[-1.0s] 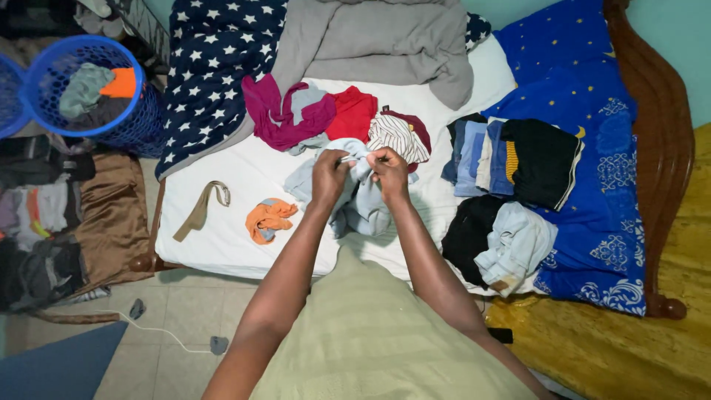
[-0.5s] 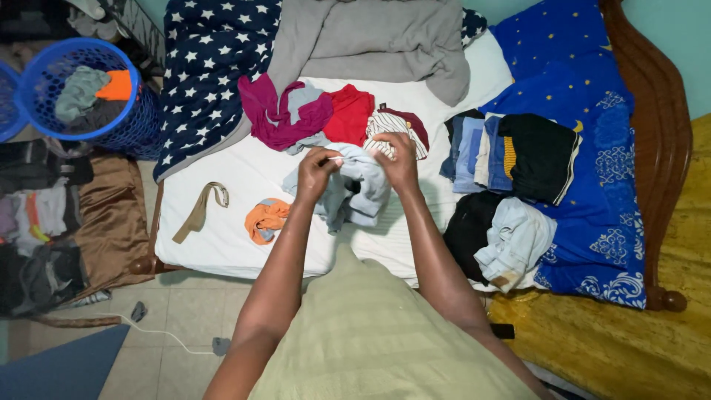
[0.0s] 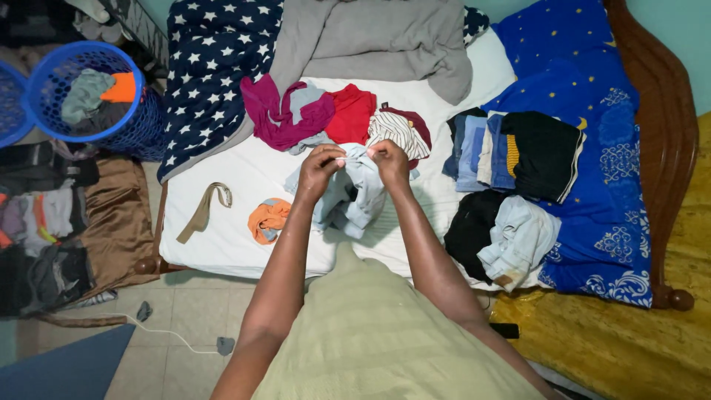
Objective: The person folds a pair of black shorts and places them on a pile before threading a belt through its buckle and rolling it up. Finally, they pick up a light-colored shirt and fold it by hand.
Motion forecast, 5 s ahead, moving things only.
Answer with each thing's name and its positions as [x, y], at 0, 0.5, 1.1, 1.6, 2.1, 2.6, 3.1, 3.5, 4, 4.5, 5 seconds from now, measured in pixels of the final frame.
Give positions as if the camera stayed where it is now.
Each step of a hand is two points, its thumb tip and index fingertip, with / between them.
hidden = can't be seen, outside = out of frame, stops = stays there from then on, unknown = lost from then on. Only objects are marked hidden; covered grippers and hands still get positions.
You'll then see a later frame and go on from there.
left hand: [343, 164]/[344, 158] [359, 160]/[358, 150] [358, 162]/[354, 159] [355, 169]/[350, 164] [359, 161]/[345, 148] [332, 155]/[339, 154] [334, 152]/[338, 160] [336, 154]/[338, 158] [365, 169]/[358, 160] [346, 161]/[339, 158] [339, 166]/[333, 165]
right hand: [367, 152]/[371, 152] [373, 146]/[376, 149] [384, 145]/[390, 141] [364, 158]/[369, 154] [378, 145]/[379, 143] [389, 149]/[387, 151] [362, 168]/[360, 159] [366, 166]/[368, 160] [371, 157]/[374, 154] [387, 148]/[388, 143] [393, 147]/[395, 144]

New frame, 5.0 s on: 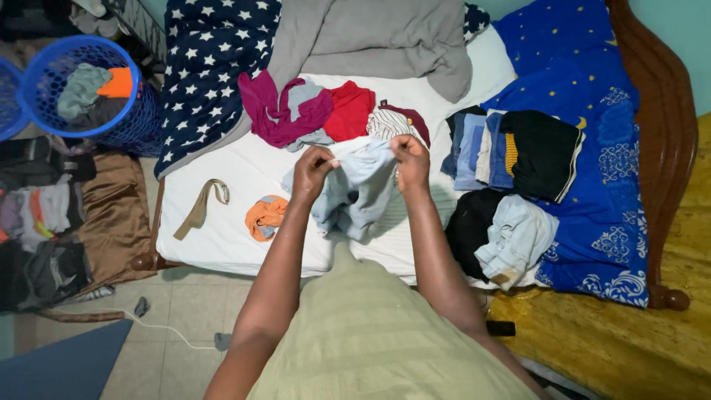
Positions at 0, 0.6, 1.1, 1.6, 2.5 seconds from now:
left hand: [338, 165]/[331, 163] [364, 165]/[361, 154] [339, 154]/[339, 149] [340, 172]/[343, 169] [338, 147]/[347, 145]

